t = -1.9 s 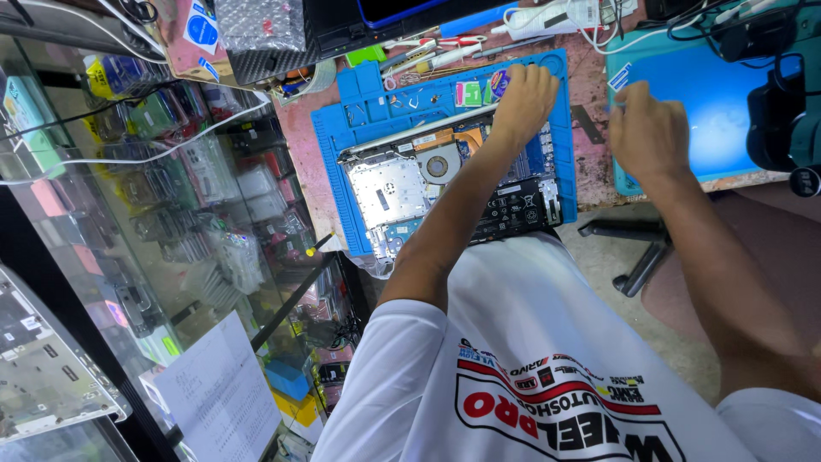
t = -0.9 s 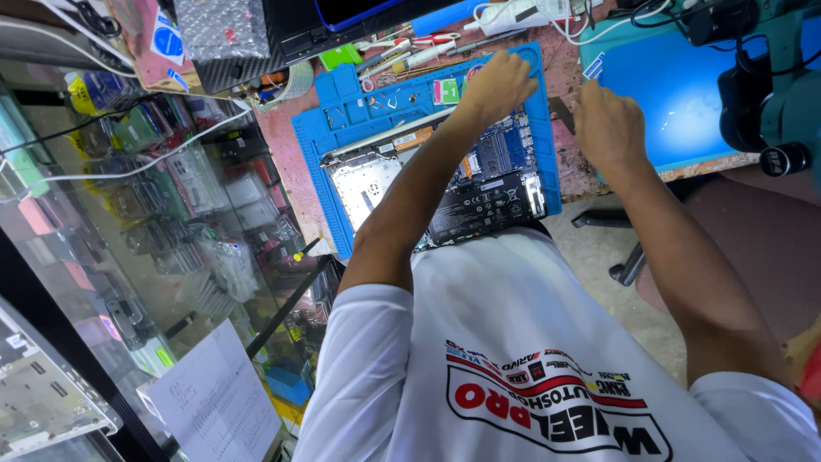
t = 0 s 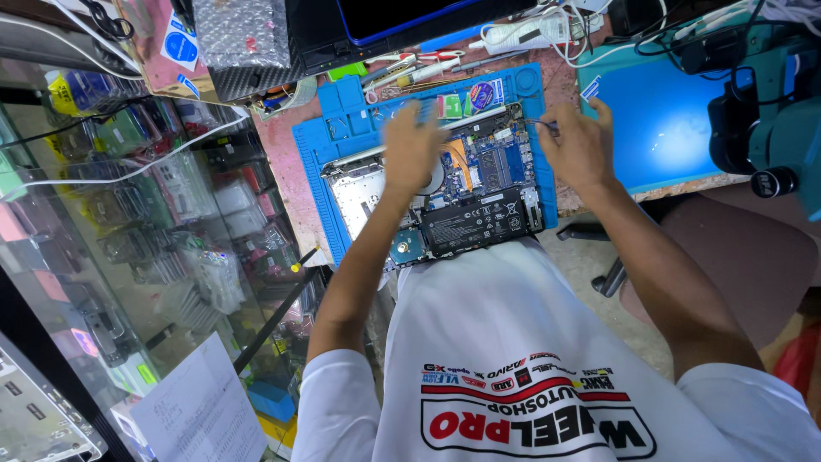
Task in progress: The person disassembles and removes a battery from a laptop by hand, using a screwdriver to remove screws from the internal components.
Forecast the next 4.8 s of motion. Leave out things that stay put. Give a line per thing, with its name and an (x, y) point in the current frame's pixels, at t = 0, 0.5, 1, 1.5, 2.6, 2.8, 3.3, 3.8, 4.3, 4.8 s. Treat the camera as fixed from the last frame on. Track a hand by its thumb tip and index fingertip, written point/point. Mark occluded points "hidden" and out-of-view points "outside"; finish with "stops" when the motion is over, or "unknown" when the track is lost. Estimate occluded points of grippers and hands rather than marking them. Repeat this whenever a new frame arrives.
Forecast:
blue precision screwdriver: (545, 123) (544, 129) (546, 129) (534, 130) (529, 199) (536, 231) (536, 248) (543, 243) (546, 212) (602, 176)
left hand: (445, 136)/(434, 105) (480, 150)/(477, 139) (499, 162)/(500, 148) (444, 159)/(447, 133) (414, 285)/(409, 272) (438, 281)/(424, 261) (444, 267)/(423, 255) (444, 266)/(428, 253) (441, 268)/(428, 256) (480, 259)/(476, 242)
right hand: (540, 127)/(549, 121) (538, 133)/(547, 130) (537, 132)/(547, 126) (527, 130)/(537, 127) (520, 207)/(520, 185) (525, 242)/(524, 214) (521, 252)/(519, 221) (526, 250)/(529, 224) (547, 228)/(541, 203) (592, 181)/(609, 169)

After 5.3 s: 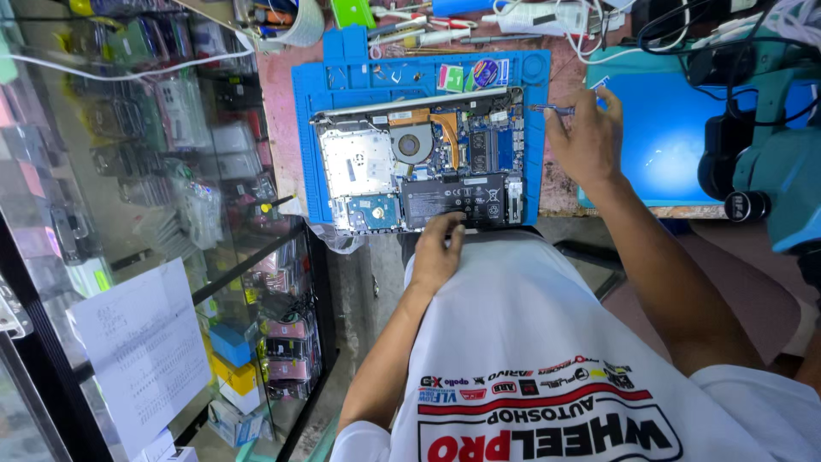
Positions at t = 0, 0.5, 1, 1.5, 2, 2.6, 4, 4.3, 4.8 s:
blue precision screwdriver: (562, 110) (536, 186) (524, 185) (525, 179) (530, 102) (527, 103) (502, 82) stops
left hand: (461, 232)/(462, 220) (455, 221)/(454, 206) (481, 197)/(480, 181) (486, 188)/(486, 170) (501, 167)/(499, 142) (489, 160)/(487, 136) (496, 103)/(498, 91) stops
right hand: (549, 114)/(565, 105) (522, 187)/(534, 183) (518, 186)/(522, 182) (520, 181)/(527, 175) (523, 103)/(533, 97) (525, 108)/(535, 83) (508, 90)/(504, 76) (505, 98)/(502, 67) (512, 93)/(507, 73)

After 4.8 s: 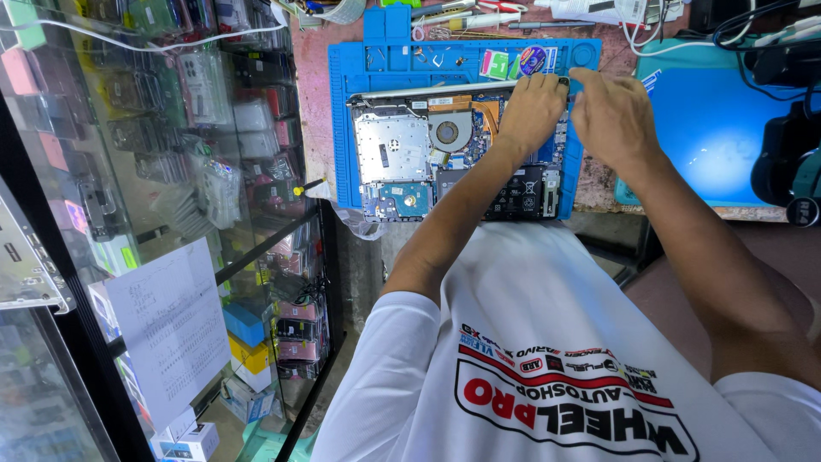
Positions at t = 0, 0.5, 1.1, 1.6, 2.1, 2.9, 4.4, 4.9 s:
blue precision screwdriver: (573, 87) (615, 93) (625, 132) (635, 116) (562, 122) (631, 164) hidden (580, 184)
left hand: (555, 100)/(558, 93) (558, 95)/(557, 89) (395, 56)/(383, 52) (475, 99)/(476, 81) (532, 144)/(544, 121) (434, 276)/(427, 261) (445, 300)/(439, 287) (477, 245)/(471, 220)
right hand: (578, 97)/(576, 76) (629, 101)/(632, 88) (620, 135)/(635, 132) (631, 111)/(631, 104) (566, 134)/(556, 116) (624, 167)/(639, 160) (643, 174)/(658, 165) (571, 183)/(585, 182)

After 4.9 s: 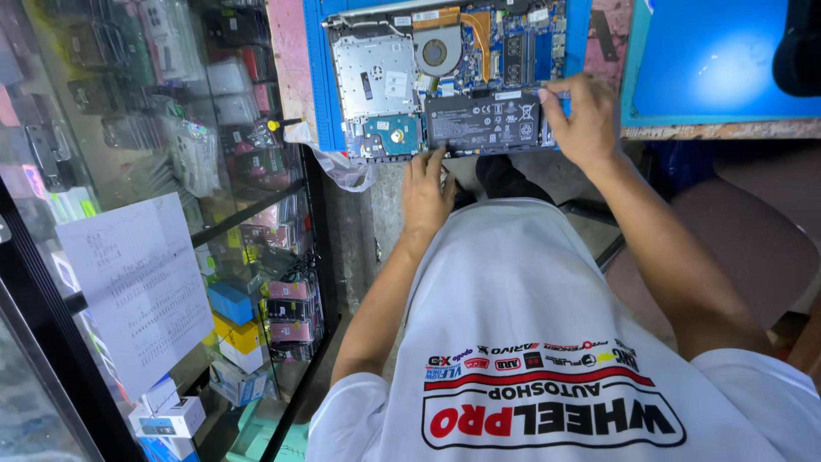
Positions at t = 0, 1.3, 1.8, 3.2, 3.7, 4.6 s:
blue precision screwdriver: (554, 92) (506, 79) (504, 74) (485, 64) (488, 63) (477, 74)
left hand: (450, 176)/(442, 147) (469, 116)/(467, 84) (470, 111)/(473, 81) (473, 93)/(473, 63) (482, 88)/(487, 74) (481, 92)/(485, 80)
right hand: (545, 92)/(559, 90) (499, 80)/(512, 79) (500, 76)/(512, 78) (499, 87)/(487, 56) (502, 81)/(490, 47) (479, 82)/(471, 62)

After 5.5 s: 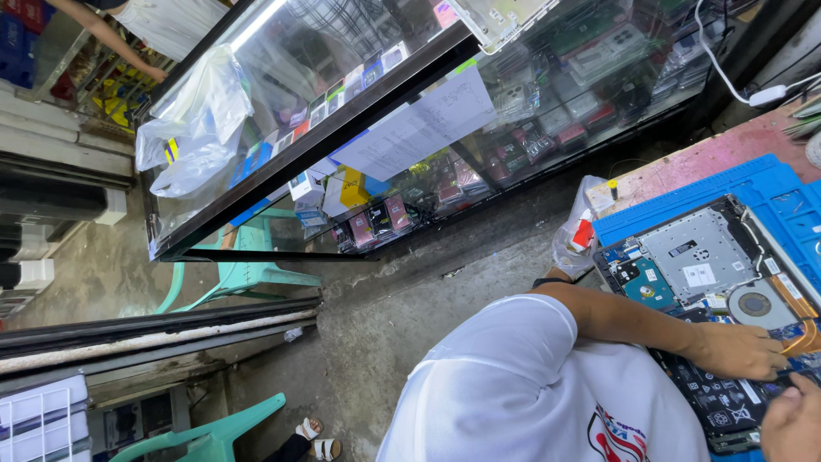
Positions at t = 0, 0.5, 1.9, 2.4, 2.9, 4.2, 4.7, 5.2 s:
blue precision screwdriver: (789, 381) outside outside outside outside outside outside outside
left hand: (762, 380)/(773, 378) (800, 389)/(796, 381) outside outside outside (814, 240)/outside (805, 240)/outside (693, 384)/(731, 376)
right hand: (789, 388)/(796, 373) outside outside outside outside outside outside outside

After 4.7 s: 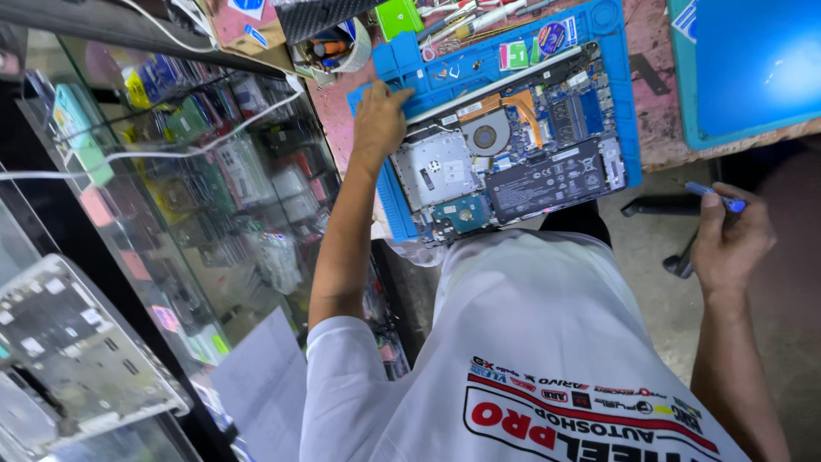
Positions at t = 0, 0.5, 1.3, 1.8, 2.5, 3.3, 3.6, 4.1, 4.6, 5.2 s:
blue precision screwdriver: (713, 196) (678, 126) (639, 111) (638, 106) (634, 136) (626, 160) (607, 159) (597, 166) (601, 155) (598, 156)
left hand: (397, 112)/(411, 92) (514, 220)/(504, 196) (513, 243)/(481, 221) (508, 241)/(481, 217) (527, 226)/(504, 174) (529, 229)/(504, 176) (545, 221)/(514, 176) (600, 166)/(593, 153) (584, 161)/(586, 153) (582, 158)/(589, 146)
right hand: (713, 206)/(720, 199) (684, 126)/(696, 116) (648, 155)/(648, 136) (645, 135)/(657, 123) (628, 138)/(644, 135) (614, 160)/(627, 155) (609, 161)/(613, 151) (603, 176)/(590, 145) (606, 167)/(599, 144) (604, 169)/(602, 146)

